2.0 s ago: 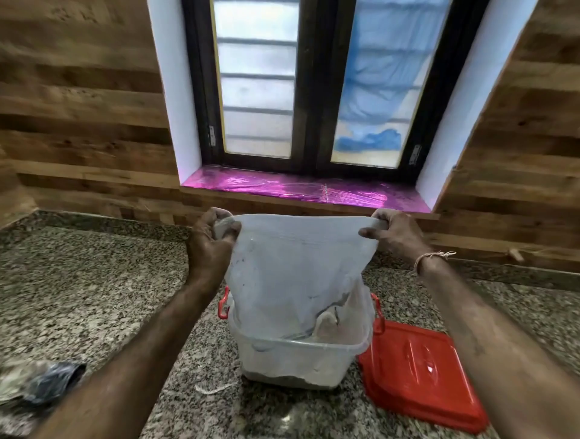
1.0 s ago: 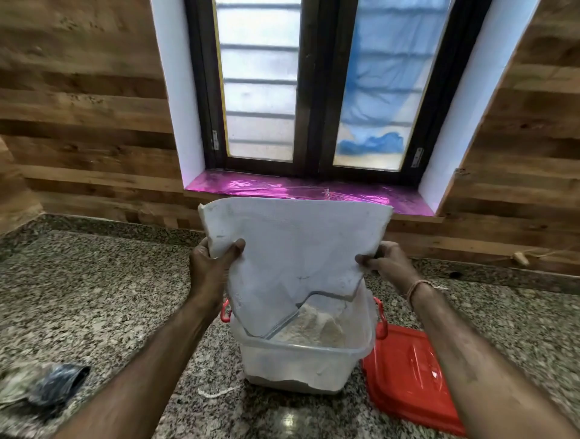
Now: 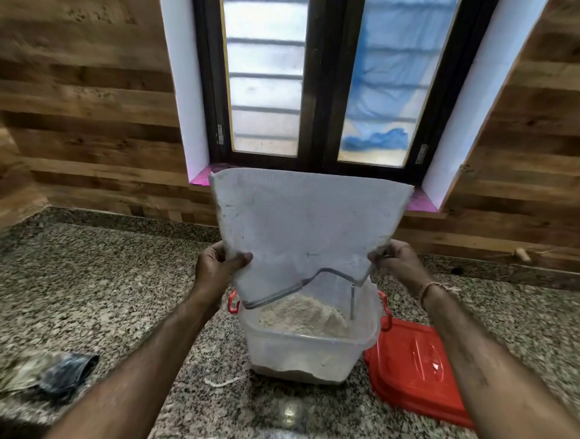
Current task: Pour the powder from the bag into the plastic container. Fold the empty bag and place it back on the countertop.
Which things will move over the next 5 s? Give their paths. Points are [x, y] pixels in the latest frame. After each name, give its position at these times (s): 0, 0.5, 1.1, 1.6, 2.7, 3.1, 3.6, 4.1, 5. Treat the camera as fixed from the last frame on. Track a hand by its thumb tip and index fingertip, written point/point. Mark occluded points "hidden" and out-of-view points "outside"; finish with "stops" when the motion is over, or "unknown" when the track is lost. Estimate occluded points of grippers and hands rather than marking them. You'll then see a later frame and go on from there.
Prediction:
translucent plastic bag: [306, 231] [303, 242] [300, 239] [241, 227] [169, 325] [167, 330] stops
red plastic lid: [424, 369] [424, 369] [424, 369] [424, 369] [424, 369] [424, 369] [424, 369] [423, 366] [434, 310]
left hand: [251, 257]/[246, 247] [256, 254]/[251, 242] [257, 253]/[249, 240] [184, 249]/[182, 247] [147, 355]/[143, 346] [190, 273]/[179, 258] [390, 305]/[364, 271] [385, 318]/[376, 285] [394, 310]/[375, 282]
right hand: [371, 265]/[370, 259] [370, 242]/[370, 239] [358, 244]/[358, 233] [294, 191]/[298, 197] [195, 305]/[208, 292] [210, 257]/[223, 242] [417, 303]/[429, 296] [445, 368]/[477, 362] [484, 325]/[501, 333]

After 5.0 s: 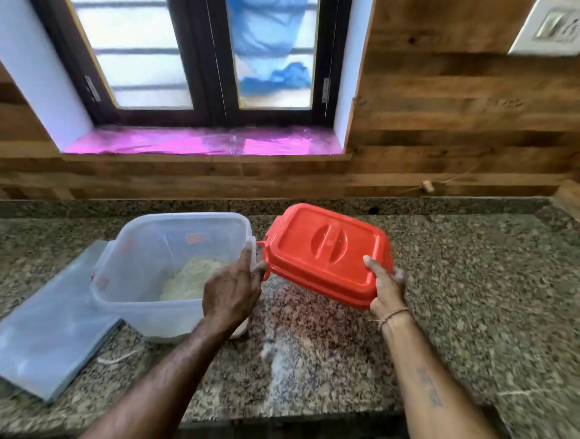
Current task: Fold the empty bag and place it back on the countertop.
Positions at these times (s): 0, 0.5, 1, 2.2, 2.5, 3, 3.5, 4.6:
clear plastic container with red handles: [177, 274] [177, 274] [177, 274] [177, 274] [177, 274] [177, 274] [181, 293] [228, 229]
red plastic lid: [328, 252] [297, 208] [183, 231] [179, 253] [178, 254] [179, 254] [189, 234] [223, 181]
left hand: [261, 259]/[245, 233] [210, 184]/[203, 178] [130, 225]/[105, 228] [115, 245]/[92, 242] [112, 245]/[96, 240] [111, 247]/[97, 235] [127, 223]/[129, 239] [187, 172]/[182, 178]
right hand: [362, 259]/[383, 263] [343, 214]/[354, 205] [227, 217]/[241, 218] [215, 241]/[254, 242] [223, 240]/[247, 231] [227, 240]/[251, 228] [234, 225]/[244, 241] [258, 171]/[266, 180]

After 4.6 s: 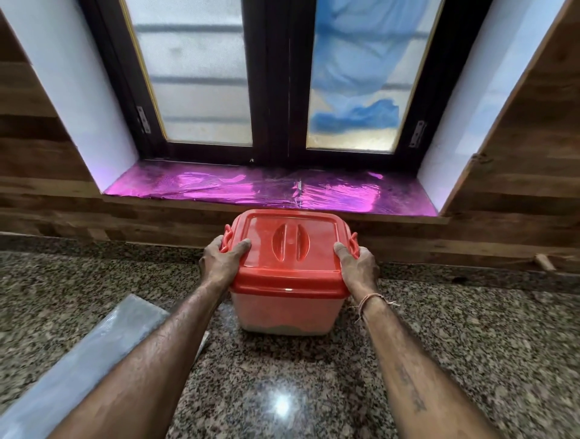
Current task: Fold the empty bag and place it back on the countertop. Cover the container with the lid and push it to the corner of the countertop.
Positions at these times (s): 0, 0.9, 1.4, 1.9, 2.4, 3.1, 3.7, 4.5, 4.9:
translucent plastic bag: [82, 371] [120, 397] [133, 405] [132, 395] [128, 330] [135, 400] [118, 413] [117, 384] [97, 391]
clear plastic container with red handles: [288, 306] [299, 293] stops
left hand: [249, 238]/[240, 241] [73, 375]/[42, 363] [58, 379]/[44, 384] [55, 361]/[48, 370] [28, 347]/outside outside [52, 415]/[68, 405] [52, 420]/[50, 412] [47, 408]/[52, 405]
right hand: [338, 242]/[344, 250] [143, 403]/[166, 396] [125, 410]/[138, 411] [152, 388]/[157, 387] [148, 341]/[144, 352] [130, 420]/[129, 427] [111, 417]/[121, 410] [128, 401]/[139, 408] [110, 411]/[110, 413]

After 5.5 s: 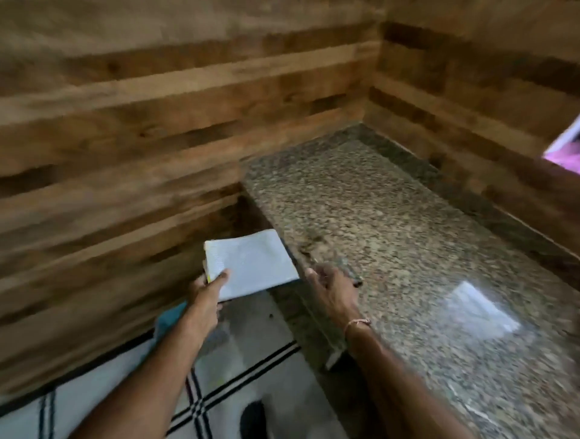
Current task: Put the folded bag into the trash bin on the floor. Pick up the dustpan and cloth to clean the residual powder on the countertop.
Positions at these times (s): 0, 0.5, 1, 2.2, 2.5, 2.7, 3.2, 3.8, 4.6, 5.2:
translucent plastic bag: [249, 264] [97, 327] [124, 329] [178, 328] [183, 315] [183, 315] hidden hidden hidden hidden
blue dustpan: [169, 321] [169, 321] [169, 321] [218, 317] [211, 310] [201, 302] [197, 314] [285, 383] [333, 366] [338, 367]
dirty olive and dark cloth: [326, 258] [326, 258] [326, 258] [326, 258] [326, 258] [326, 258] [326, 258] [326, 258] [354, 278] [374, 296]
left hand: [229, 270]/[223, 268] [85, 342]/[81, 342] [116, 340]/[115, 343] [180, 340]/[173, 337] [171, 329]/[167, 326] [172, 311]/[168, 308] [186, 293]/[187, 282] [302, 309]/[299, 294] [353, 287]/[361, 279] [385, 282]/[384, 286]
right hand: [309, 269]/[312, 278] [182, 315]/[194, 310] [173, 346]/[191, 340] [230, 344]/[230, 352] [223, 340]/[221, 347] [216, 332]/[215, 342] [212, 359]/[209, 369] [281, 420]/[272, 429] [307, 408]/[300, 407] [307, 401]/[299, 401]

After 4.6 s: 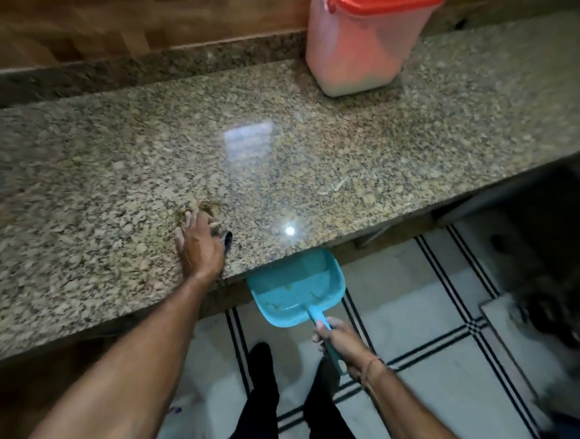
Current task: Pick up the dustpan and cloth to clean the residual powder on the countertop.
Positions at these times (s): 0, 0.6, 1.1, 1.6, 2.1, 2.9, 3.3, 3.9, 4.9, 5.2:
blue dustpan: [297, 289] [303, 285] [309, 285] [315, 283] [318, 278] [322, 274] [320, 275] [343, 265] [386, 253] [393, 242]
dirty olive and dark cloth: [207, 228] [245, 217] [262, 234] [264, 231] [264, 226] [253, 227] [246, 219] [256, 210] [375, 184] [328, 165]
left hand: [216, 234]/[211, 222] [233, 199]/[236, 202] [249, 202]/[240, 201] [266, 223]/[265, 214] [251, 203]/[247, 214] [269, 223]/[260, 225] [256, 227]/[242, 218] [257, 214]/[248, 207] [388, 176]/[385, 178] [344, 157]/[337, 156]
right hand: [317, 323]/[315, 331] [313, 323]/[311, 332] [317, 324]/[313, 334] [321, 322]/[318, 331] [324, 316]/[320, 325] [323, 311]/[321, 320] [322, 311]/[318, 318] [344, 303]/[340, 309] [393, 283]/[389, 287] [403, 270]/[399, 276]

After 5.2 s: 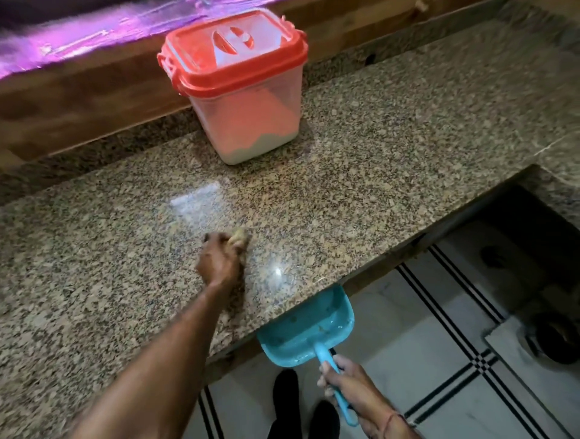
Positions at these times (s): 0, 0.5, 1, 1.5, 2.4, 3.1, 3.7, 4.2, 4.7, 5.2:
blue dustpan: [308, 328] [318, 321] [336, 316] [348, 314] [359, 316] [353, 328] [356, 356] [319, 342] [323, 337] [327, 342]
dirty olive and dark cloth: [234, 242] [275, 210] [292, 216] [308, 212] [372, 206] [315, 256] [321, 277] [318, 280] [282, 258] [327, 295]
left hand: [237, 237]/[231, 237] [276, 206]/[273, 205] [292, 214]/[294, 215] [309, 212]/[312, 211] [370, 204]/[372, 207] [311, 248]/[317, 256] [323, 282]/[317, 275] [310, 277]/[308, 285] [270, 251]/[275, 254] [324, 286]/[323, 275]
right hand: [321, 365]/[319, 372] [340, 357]/[336, 361] [362, 365]/[357, 368] [373, 364]/[369, 365] [379, 370]/[384, 366] [374, 389]/[370, 388] [387, 417]/[381, 422] [343, 377]/[339, 385] [348, 374]/[345, 379] [356, 386]/[350, 388]

